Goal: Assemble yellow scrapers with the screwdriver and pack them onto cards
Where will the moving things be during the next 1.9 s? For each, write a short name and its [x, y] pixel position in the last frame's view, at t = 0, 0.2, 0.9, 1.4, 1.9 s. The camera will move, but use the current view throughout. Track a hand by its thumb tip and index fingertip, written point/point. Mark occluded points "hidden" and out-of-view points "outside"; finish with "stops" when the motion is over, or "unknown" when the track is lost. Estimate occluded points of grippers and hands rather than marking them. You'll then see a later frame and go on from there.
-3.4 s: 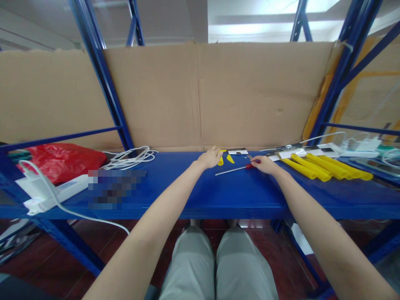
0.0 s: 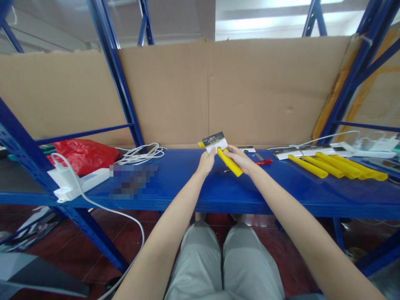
yellow long-handled scraper: [225, 158] [225, 157] [220, 151] stops
left hand: [214, 145]/[219, 145] [213, 143]/[217, 144] [196, 141]/[207, 138] [208, 148]/[205, 142] [206, 146]/[200, 141]
right hand: [222, 152]/[221, 147] [224, 149]/[224, 147] [226, 144]/[226, 147] stops

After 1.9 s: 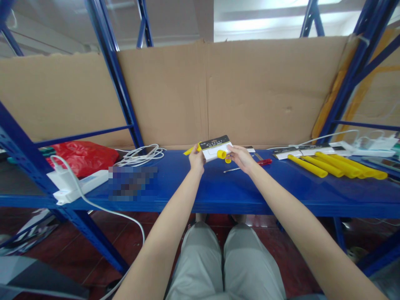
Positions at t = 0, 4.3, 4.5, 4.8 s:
yellow long-handled scraper: [219, 154] [212, 168] stops
black and white packaging card: [216, 148] [242, 150] stops
left hand: [206, 147]/[199, 142] [215, 157]/[214, 155] stops
right hand: [224, 145]/[225, 148] [246, 153]/[245, 154] unknown

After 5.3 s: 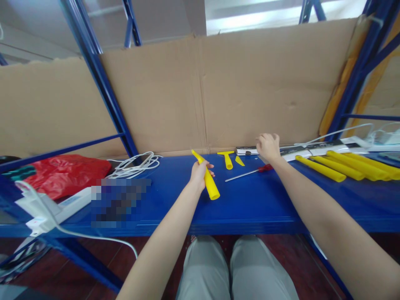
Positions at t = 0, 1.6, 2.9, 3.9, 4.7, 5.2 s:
yellow long-handled scraper: [208, 176] [209, 184] [206, 182] [205, 180] [206, 183] [206, 183]
red-handled screwdriver: [251, 172] [251, 172] [251, 172] [251, 174] [246, 166] [246, 165]
left hand: [209, 162]/[206, 160] [223, 173]/[224, 170] [214, 170]/[213, 169] [213, 172]/[212, 169] [214, 173]/[213, 172] [214, 173]/[214, 173]
right hand: [259, 143]/[253, 139] [254, 154]/[247, 155] unknown

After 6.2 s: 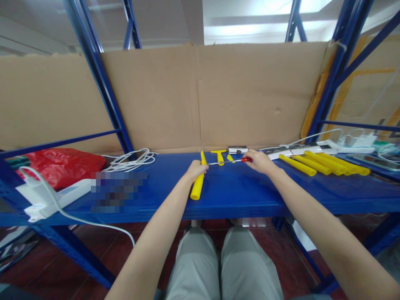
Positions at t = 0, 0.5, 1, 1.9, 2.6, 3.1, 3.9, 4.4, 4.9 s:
right hand: [246, 160]/[243, 160] [247, 161]/[244, 157] [245, 165]/[244, 164] [245, 167]/[244, 165] stops

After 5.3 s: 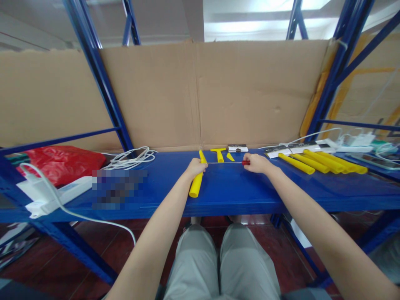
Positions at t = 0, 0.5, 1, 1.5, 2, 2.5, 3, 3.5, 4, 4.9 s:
right hand: [246, 165]/[244, 163] [247, 165]/[247, 164] [248, 166]/[247, 165] [241, 168]/[240, 167] [227, 167]/[225, 164] [212, 161]/[211, 162] [215, 161]/[213, 163] [216, 162]/[214, 164] [217, 161]/[214, 164] [248, 157]/[249, 155]

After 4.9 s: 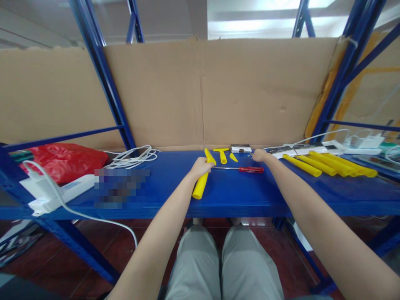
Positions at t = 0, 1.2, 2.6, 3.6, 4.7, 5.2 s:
left hand: [212, 167]/[212, 169] [218, 161]/[219, 164] unknown
right hand: [252, 158]/[252, 156] [253, 154]/[250, 153] [250, 160]/[243, 162] [243, 162]/[232, 161] [241, 163]/[233, 163] [244, 161]/[235, 159]

